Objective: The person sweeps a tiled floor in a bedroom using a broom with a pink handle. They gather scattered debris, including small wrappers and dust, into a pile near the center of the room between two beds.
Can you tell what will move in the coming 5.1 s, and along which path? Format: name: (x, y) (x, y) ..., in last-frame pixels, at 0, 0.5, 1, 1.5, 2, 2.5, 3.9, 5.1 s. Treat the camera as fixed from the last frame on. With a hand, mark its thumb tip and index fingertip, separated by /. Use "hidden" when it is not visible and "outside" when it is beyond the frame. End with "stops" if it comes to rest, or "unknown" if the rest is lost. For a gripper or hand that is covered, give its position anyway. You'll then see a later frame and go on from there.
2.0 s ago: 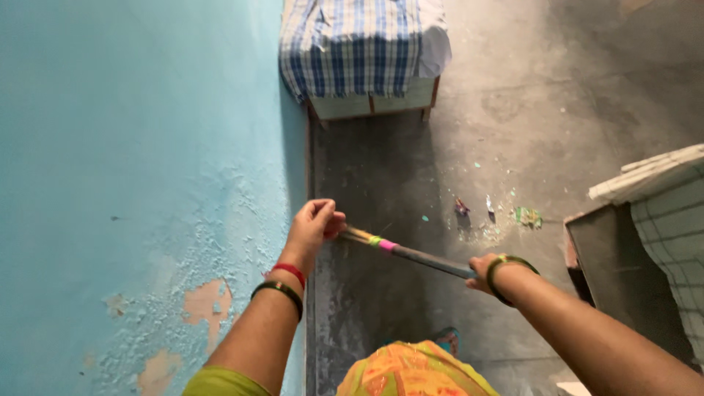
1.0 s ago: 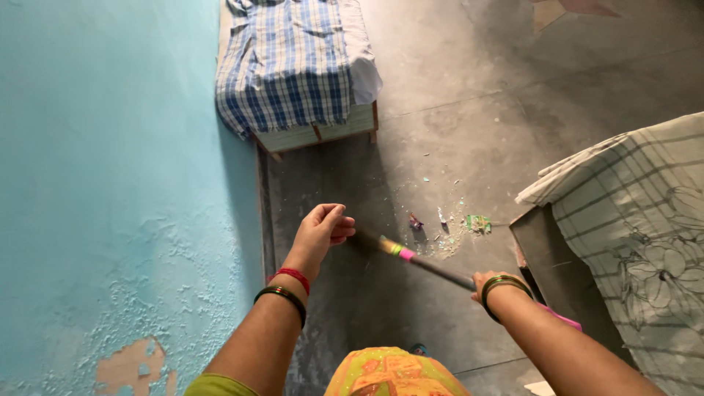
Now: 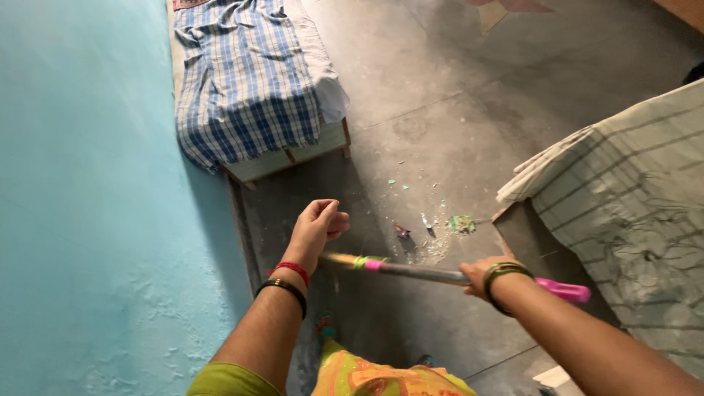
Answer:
grass broom with pink handle: (424, 274) (398, 259) (354, 270) (334, 238) (317, 225) (284, 221) (322, 209) (341, 197)
left hand: (333, 204)/(339, 205) (263, 182)/(272, 185) unknown
right hand: (466, 292)/(470, 277) (429, 282)/(438, 270) (386, 289)/(384, 275) (379, 264)/(369, 243) (351, 247)/(348, 237) (302, 243)/(305, 228) (330, 227)/(332, 234) (343, 213)/(342, 220)

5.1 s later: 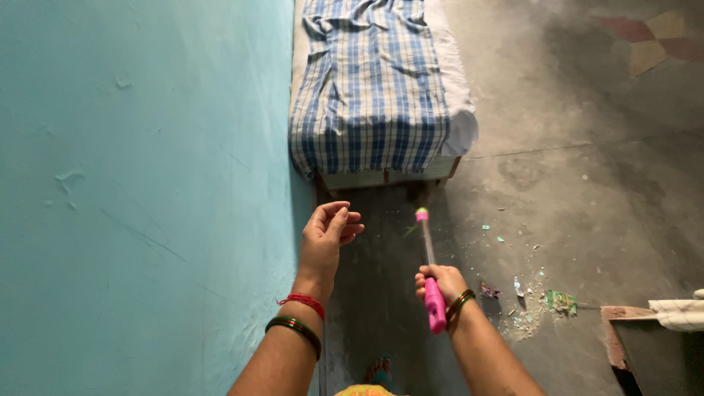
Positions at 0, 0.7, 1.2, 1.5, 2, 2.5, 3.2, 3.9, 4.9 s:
grass broom with pink handle: (428, 244) (409, 264) (453, 283) (428, 287) (469, 303) (447, 277) (463, 333) (497, 355) (546, 366)
left hand: (342, 208)/(350, 205) (365, 213)/(371, 207) (368, 221)/(375, 218) (387, 215)/(394, 211) (404, 220)/(410, 216) (387, 222)/(395, 219) (425, 218)/(432, 217) (462, 227)/(470, 225) (511, 229)/(515, 229)
right hand: (426, 264)/(423, 271) (410, 306)/(423, 291) (448, 319)/(463, 307) (445, 330)/(450, 311) (471, 350)/(482, 332) (451, 302)/(452, 307) (515, 391)/(518, 371) outside/(553, 394) outside

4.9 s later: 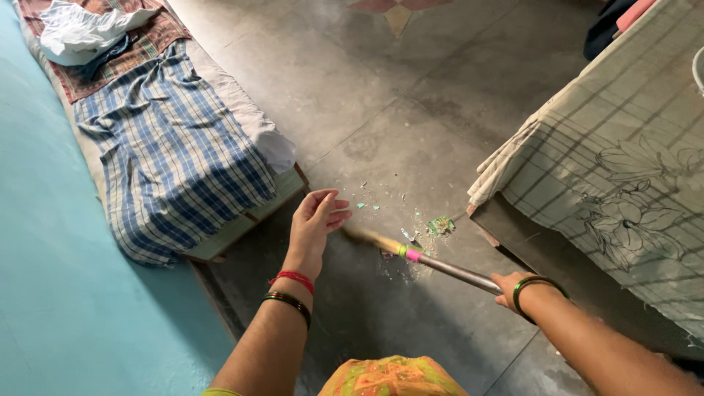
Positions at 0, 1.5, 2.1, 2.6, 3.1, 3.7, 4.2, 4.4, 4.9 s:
grass broom with pink handle: (451, 270) (381, 255) (362, 253) (391, 221) (360, 199) (331, 239) (274, 191) (286, 176) (281, 227)
purple wrapper: (386, 253) (386, 253) (386, 253) (386, 253) (386, 253) (386, 253) (386, 253) (346, 184) (160, 26)
dust and crumbs: (427, 247) (427, 247) (427, 247) (427, 247) (427, 247) (427, 247) (427, 247) (383, 243) (324, 189)
left hand: (329, 196)/(337, 193) (277, 140)/(289, 142) (286, 141)/(298, 143) (298, 137)/(309, 138) (321, 118)/(335, 125) (271, 102)/(282, 111) (258, 98)/(269, 108) (255, 92)/(267, 102) (259, 105)/(270, 115)
right hand: (496, 302)/(494, 279) (403, 287)/(412, 276) (395, 279)/(400, 267) (403, 258)/(425, 261) (353, 224)/(346, 229) (323, 236)/(321, 238) (281, 179)/(282, 183) (279, 173)/(282, 179) (285, 214)/(286, 222)

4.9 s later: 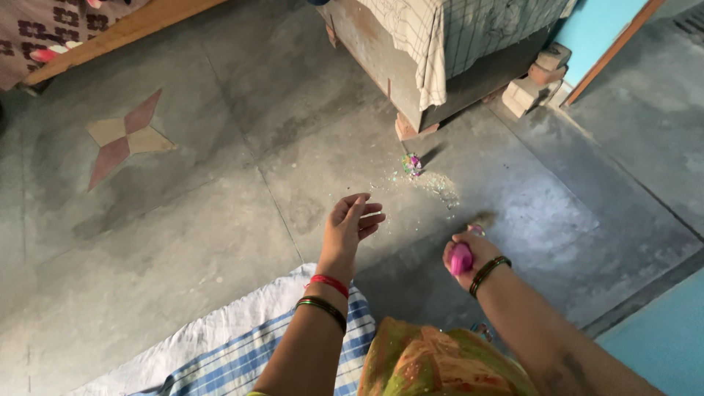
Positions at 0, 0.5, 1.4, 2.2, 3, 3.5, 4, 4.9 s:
grass broom with pink handle: (470, 242) (439, 234) (460, 241) (467, 232) (446, 226) (478, 244) (489, 232) (488, 221)
small silver wrapper: hidden hidden hidden hidden (341, 133) (335, 103) stops
dust and crumbs: (438, 185) (430, 192) (408, 182) (394, 176) (344, 176) (339, 166) stops
left hand: (358, 200)/(368, 197) (365, 204)/(375, 202) (374, 205)/(383, 203) (373, 203)/(382, 201) (359, 209)/(368, 208) (365, 207)/(375, 205) (369, 205)/(379, 204) (391, 193)/(397, 192)
right hand: (453, 236)/(461, 238) (449, 246)/(445, 254) (463, 262)/(464, 269) (474, 263)/(477, 267) (458, 258)/(460, 256) (478, 262)/(481, 268) (481, 256)/(482, 260) (484, 246)/(484, 253)

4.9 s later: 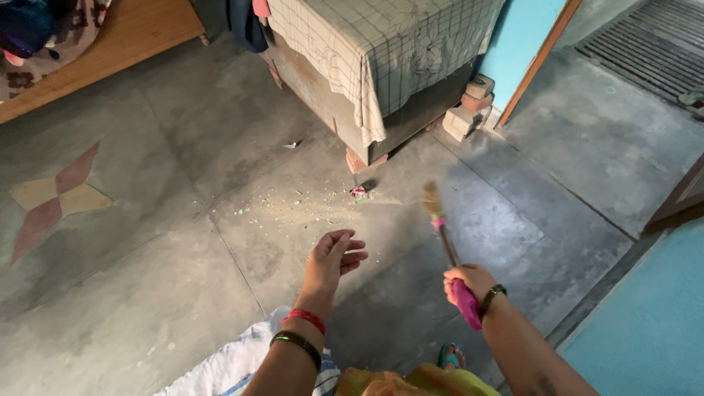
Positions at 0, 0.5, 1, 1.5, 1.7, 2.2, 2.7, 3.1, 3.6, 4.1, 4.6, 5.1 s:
grass broom with pink handle: (449, 247) (487, 242) (523, 190) (478, 201) (494, 188) (448, 195) (451, 193) (436, 221) (424, 235) (402, 211) (381, 217) (413, 201)
purple wrapper: (357, 191) (357, 191) (357, 191) (357, 191) (357, 191) (375, 180) (355, 189) (332, 198) stops
dust and crumbs: (305, 210) (305, 210) (305, 210) (305, 210) (305, 210) (305, 210) (305, 210) (305, 210) (305, 210) (300, 202) (300, 195) (299, 185)
left hand: (346, 235)/(354, 233) (382, 199)/(389, 199) (435, 145)/(437, 148) (440, 138)/(441, 141) (436, 139)/(439, 141) (417, 154)/(419, 155) (387, 163)/(393, 163) (338, 188)/(346, 185) (313, 203)/(323, 199) (302, 209)/(311, 206) (294, 213)/(304, 211) (294, 212)/(303, 209)
right hand: (448, 272)/(449, 280) (484, 255)/(485, 261) (518, 214)/(520, 219) (506, 230)/(498, 217) (524, 220)/(513, 203) (477, 225)/(462, 212) (477, 228)/(468, 212) (462, 253)/(462, 239) (416, 258)/(421, 261) (403, 236)/(408, 241) (401, 238)/(405, 242) (407, 221)/(412, 223)

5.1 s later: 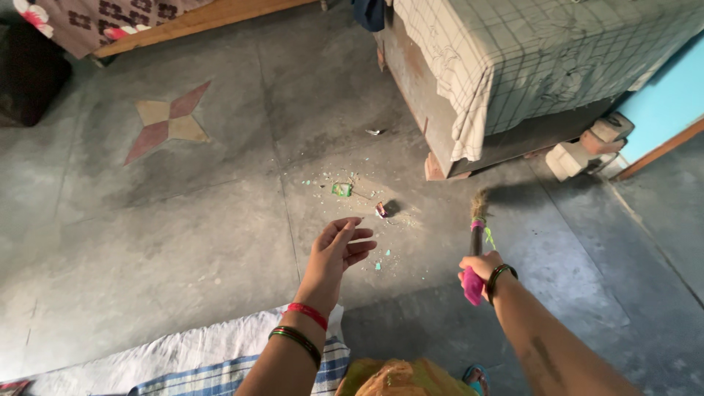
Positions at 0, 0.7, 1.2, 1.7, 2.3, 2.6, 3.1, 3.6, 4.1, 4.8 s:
grass broom with pink handle: (476, 242) (481, 254) (472, 234) (533, 225) (551, 166) (560, 163) (532, 134) (543, 166) (534, 159) (506, 176)
dust and crumbs: (363, 196) (363, 196) (390, 180) (443, 170) (440, 159) (437, 149) (469, 129) (560, 98) stops
left hand: (351, 224)/(360, 221) (355, 218)/(366, 216) (395, 199)/(404, 197) (458, 190)/(459, 188) (467, 167)/(467, 166) (472, 150)/(471, 151) (479, 143)/(475, 143) (502, 128)/(490, 130) (503, 132)/(492, 136) (484, 147)/(472, 148)
right hand: (461, 261)/(467, 265) (467, 278)/(470, 284) (509, 280)/(501, 254) (584, 231)/(578, 209) (594, 170)/(591, 157) (615, 151)/(591, 137) (565, 130)/(564, 119) (574, 147)/(559, 140) (575, 139)/(558, 133) (544, 160)/(526, 151)

